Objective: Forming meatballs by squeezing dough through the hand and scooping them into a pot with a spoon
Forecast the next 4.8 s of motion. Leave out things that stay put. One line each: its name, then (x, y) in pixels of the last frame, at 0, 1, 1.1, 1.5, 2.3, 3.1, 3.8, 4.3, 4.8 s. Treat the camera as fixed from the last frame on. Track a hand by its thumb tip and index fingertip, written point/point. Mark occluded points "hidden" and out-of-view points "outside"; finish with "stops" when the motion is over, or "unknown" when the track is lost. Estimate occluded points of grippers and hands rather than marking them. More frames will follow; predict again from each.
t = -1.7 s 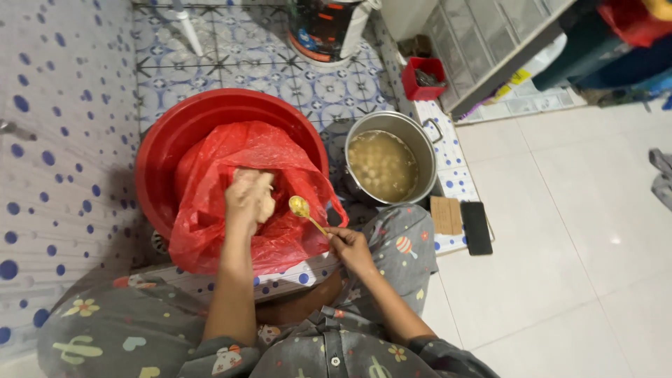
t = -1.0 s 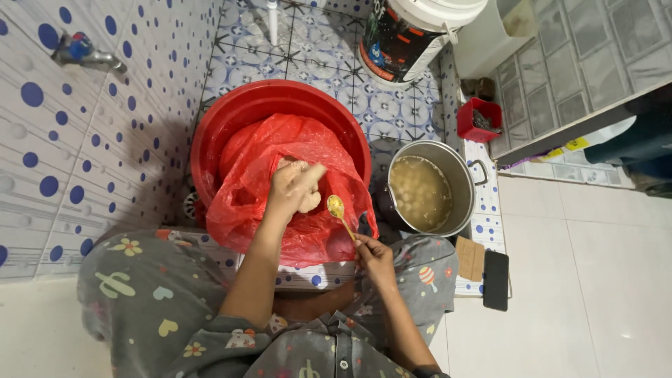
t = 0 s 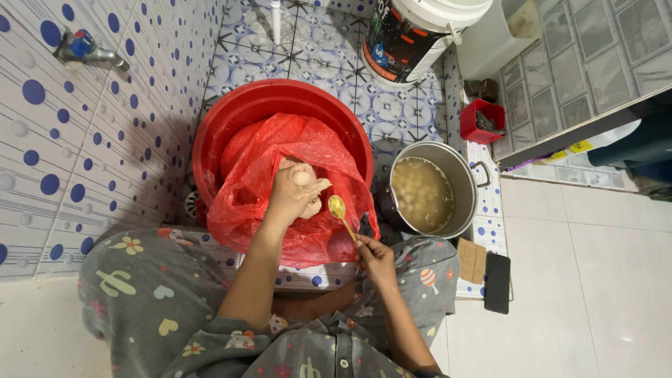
gold spoon: (343, 218) (351, 207) (355, 197) (330, 177) (357, 196) (385, 187) (351, 204) (362, 242) (401, 254)
handful of beige meatball dough: (306, 191) (306, 187) (306, 188) (308, 195) (305, 196) (311, 195) (300, 182) (293, 205) (268, 223)
small beige meatball: hidden hidden hidden (305, 180) (345, 184) hidden hidden hidden hidden
left hand: (324, 184)/(314, 185) (315, 164)/(314, 183) (326, 173)/(318, 181) (328, 188)/(315, 182) (316, 191)/(311, 188) (328, 186)/(309, 190) (313, 170)/(309, 170) (277, 172)/(299, 197) (297, 212)/(281, 214)
right hand: (358, 242)/(355, 236) (366, 234)/(362, 227) (373, 227)/(369, 217) (361, 211)/(351, 199) (376, 216)/(371, 210) (399, 209)/(395, 209) (368, 231)/(363, 222) (368, 272)/(366, 265) (405, 292)/(404, 279)

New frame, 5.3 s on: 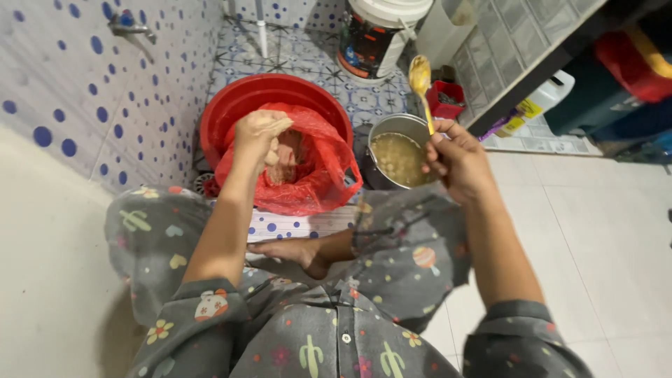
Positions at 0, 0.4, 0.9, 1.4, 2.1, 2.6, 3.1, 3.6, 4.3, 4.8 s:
gold spoon: (424, 96) (436, 78) (382, 55) (334, 70) (308, 75) (302, 83) (330, 105) (404, 147) (319, 131) (320, 144)
handful of beige meatball dough: (269, 139) (284, 127) (295, 119) (292, 101) (288, 93) (292, 123) (294, 132) (292, 135) (296, 119) (291, 116)
small beige meatball: hidden hidden hidden hidden hidden (288, 110) (318, 100) (397, 145) hidden hidden
left hand: (290, 123)/(282, 118) (288, 101)/(293, 109) (317, 112)/(306, 115) (315, 91)/(309, 89) (309, 86)/(303, 88) (307, 115)/(300, 118) (305, 132)/(300, 132) (306, 134)/(299, 138) (304, 112)/(304, 110) (307, 116)/(298, 117)
right hand: (433, 136)/(431, 127) (456, 114)/(451, 105) (400, 88)/(395, 82) (356, 91)/(351, 85) (330, 91)/(324, 84) (327, 97)/(321, 94) (350, 115)/(345, 113) (409, 161)/(407, 156) (338, 135)/(332, 137) (342, 151)/(337, 153)

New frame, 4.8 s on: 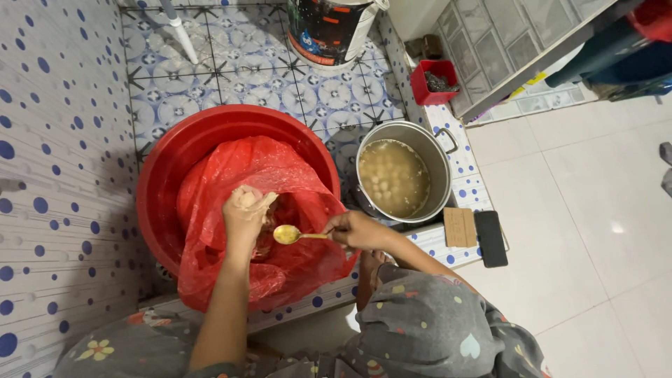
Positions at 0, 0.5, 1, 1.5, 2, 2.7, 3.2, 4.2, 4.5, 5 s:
gold spoon: (300, 235) (302, 227) (302, 227) (303, 226) (303, 227) (304, 194) (274, 196) (393, 176) (397, 172) (295, 230)
handful of beige meatball dough: (251, 203) (259, 205) (253, 204) (257, 205) (253, 203) (253, 209) (265, 220) (260, 215) stops
small beige meatball: hidden hidden hidden hidden hidden hidden (258, 204) (383, 165) hidden hidden
left hand: (273, 196)/(261, 200) (267, 201)/(263, 191) (282, 198)/(263, 202) (279, 197)/(271, 201) (278, 190)/(269, 193) (273, 194)/(268, 205) (285, 208)/(278, 216) (278, 210)/(268, 210) (277, 206)/(264, 215) (287, 200)/(285, 202)
right hand: (331, 240)/(324, 240) (331, 234)/(325, 234) (331, 232)/(325, 233) (333, 233)/(325, 232) (332, 234)/(325, 232) (333, 211)/(326, 206) (310, 216)/(299, 209) (401, 190)/(399, 186) (403, 184)/(401, 181) (322, 231)/(314, 230)

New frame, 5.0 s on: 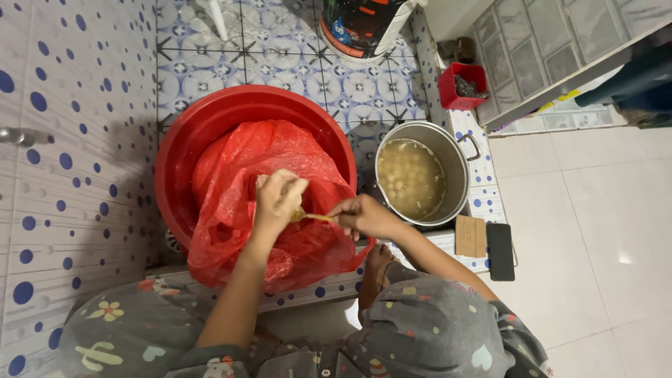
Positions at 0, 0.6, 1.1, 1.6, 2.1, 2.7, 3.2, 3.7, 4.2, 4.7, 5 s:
gold spoon: (311, 216) (324, 190) (339, 174) (337, 175) (338, 175) (336, 171) (297, 175) (295, 195) (399, 173) (423, 165) (426, 166)
handful of beige meatball dough: (285, 195) (258, 191) (271, 186) (272, 189) (274, 188) (276, 187) (279, 192) (276, 204) (280, 208) (278, 209) (275, 212)
small beige meatball: hidden hidden hidden hidden hidden hidden (275, 184) (280, 191) (389, 160) hidden hidden
left hand: (308, 184)/(305, 186) (258, 164)/(255, 173) (292, 186)/(282, 189) (294, 185)/(282, 192) (296, 186)/(293, 182) (287, 180)/(285, 184) (300, 186)/(288, 190) (287, 197)/(286, 193) (295, 203)/(291, 198) (292, 213)/(285, 214) (302, 214)/(284, 214)
right hand: (338, 220)/(329, 218) (356, 205)/(349, 198) (364, 196)/(357, 189) (363, 197)/(357, 190) (363, 196)/(357, 190) (362, 195)/(354, 186) (334, 200)/(322, 191) (326, 211)/(320, 210) (412, 188)/(409, 181) (427, 180)/(427, 174) (432, 177)/(430, 171)

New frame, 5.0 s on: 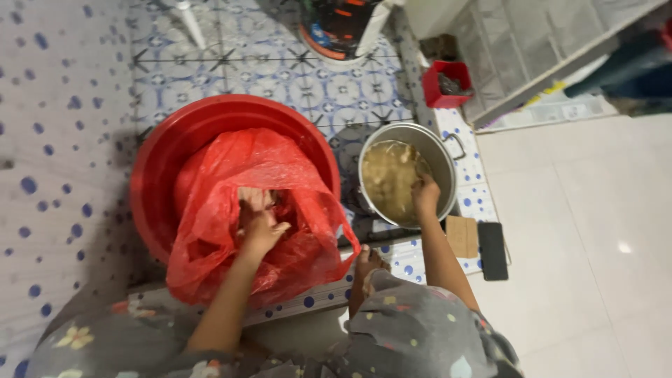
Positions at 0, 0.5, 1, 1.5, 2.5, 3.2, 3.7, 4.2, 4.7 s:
gold spoon: (415, 168) (402, 171) (397, 169) (402, 174) (380, 170) (364, 176) (360, 179) stops
handful of beige meatball dough: (262, 223) (259, 214) (256, 206) (251, 209) (257, 208) (232, 200) (244, 204) stops
left hand: (290, 224)/(272, 224) (272, 211)/(269, 192) (246, 196)/(248, 199) (235, 192)/(242, 198) (255, 195)/(260, 193) (229, 179)/(227, 174) (257, 197)/(245, 191) (268, 191)/(258, 186) (257, 193)/(249, 199)
right hand: (421, 179)/(419, 172) (408, 193)/(408, 186) (405, 192)/(403, 185) (409, 196)/(408, 189) (389, 195)/(387, 186) (376, 201)/(374, 192) (372, 205)/(370, 194) stops

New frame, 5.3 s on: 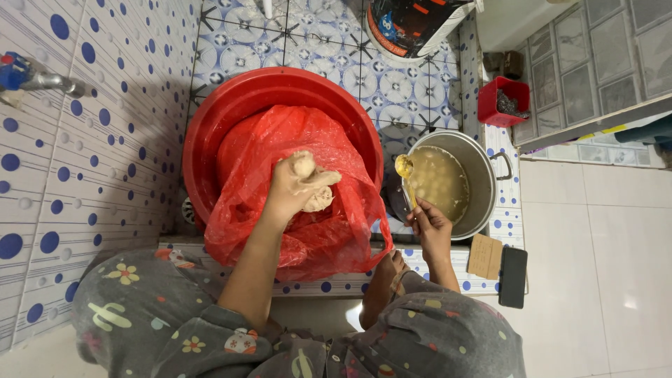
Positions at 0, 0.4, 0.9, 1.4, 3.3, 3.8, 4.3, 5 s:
gold spoon: (408, 180) (405, 173) (357, 161) (332, 169) (446, 190) (434, 196) (427, 190) (426, 190)
left hand: (333, 178)/(318, 184) (331, 181)/(325, 163) (319, 177)/(322, 174) (330, 185)/(320, 184) (304, 183)/(307, 177) (309, 175)/(316, 164) (323, 174)/(310, 171) (323, 171)/(305, 168)
right hand: (417, 208)/(415, 197) (416, 203)/(414, 192) (386, 191)/(378, 178) (368, 201)/(358, 189) (452, 203)/(450, 198) (438, 219)/(439, 211) (429, 215)/(430, 206) (429, 215)/(430, 206)

